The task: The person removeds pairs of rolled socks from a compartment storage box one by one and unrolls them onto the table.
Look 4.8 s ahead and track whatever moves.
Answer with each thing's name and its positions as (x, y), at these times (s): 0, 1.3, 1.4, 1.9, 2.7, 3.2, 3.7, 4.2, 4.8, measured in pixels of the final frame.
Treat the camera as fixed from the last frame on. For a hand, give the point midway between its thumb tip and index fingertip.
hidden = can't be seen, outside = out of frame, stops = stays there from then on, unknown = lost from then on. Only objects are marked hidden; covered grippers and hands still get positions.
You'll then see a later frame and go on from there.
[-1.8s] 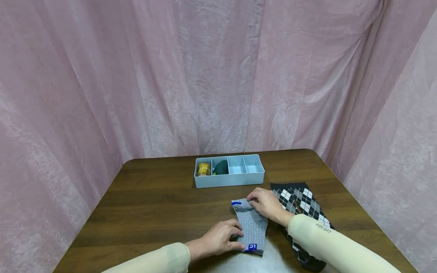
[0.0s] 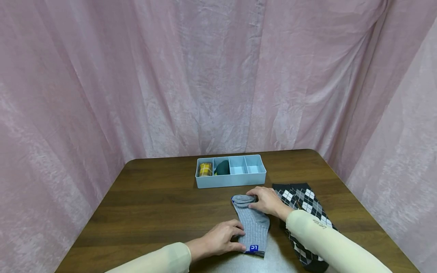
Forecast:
gray sock with blue logo: (253, 224) (253, 221) (253, 221) (253, 221) (250, 222) (249, 222) (248, 224) (245, 222) (238, 219)
left hand: (244, 240) (244, 241) (244, 241) (244, 240) (233, 237) (232, 233) (235, 237) (228, 231) (216, 220)
right hand: (245, 199) (246, 190) (245, 190) (245, 196) (249, 199) (249, 198) (248, 201) (251, 202) (256, 206)

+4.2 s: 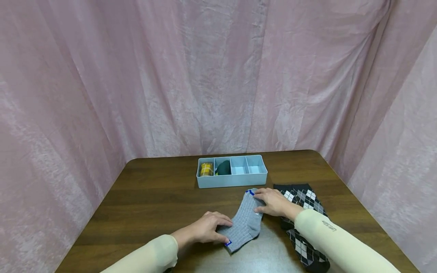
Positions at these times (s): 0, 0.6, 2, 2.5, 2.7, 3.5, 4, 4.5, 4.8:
gray sock with blue logo: (246, 222) (239, 219) (237, 216) (236, 215) (236, 216) (237, 215) stops
left hand: (229, 231) (217, 220) (216, 217) (212, 209) (211, 204) (218, 210) (219, 208) (221, 203) (223, 204)
right hand: (252, 202) (257, 206) (257, 207) (259, 214) (259, 218) (255, 219) (255, 223) (253, 230) (251, 231)

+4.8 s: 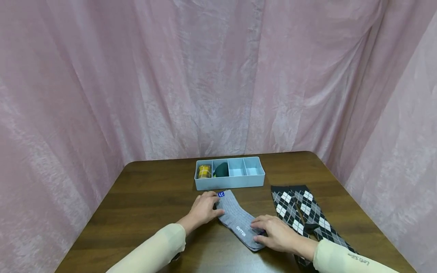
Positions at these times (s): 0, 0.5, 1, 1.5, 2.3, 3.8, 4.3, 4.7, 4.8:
gray sock with blue logo: (237, 219) (239, 219) (246, 220) (252, 221) (262, 223) stops
left hand: (221, 205) (225, 208) (233, 207) (239, 206) (249, 206) (247, 193) stops
right hand: (249, 232) (250, 237) (254, 240) (258, 243) (266, 245) (280, 237) (283, 243) stops

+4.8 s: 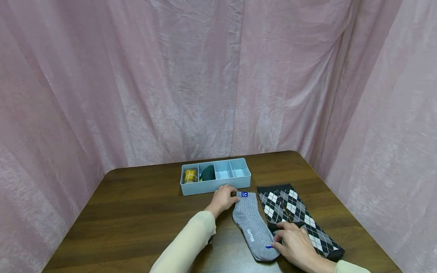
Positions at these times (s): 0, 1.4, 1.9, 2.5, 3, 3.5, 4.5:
gray sock with blue logo: (252, 225) (228, 220) (222, 231) stops
left hand: (236, 195) (213, 185) (209, 195) (212, 203) (214, 207) (215, 207) unknown
right hand: (271, 245) (246, 242) (240, 252) (234, 245) (233, 247) (232, 248) unknown

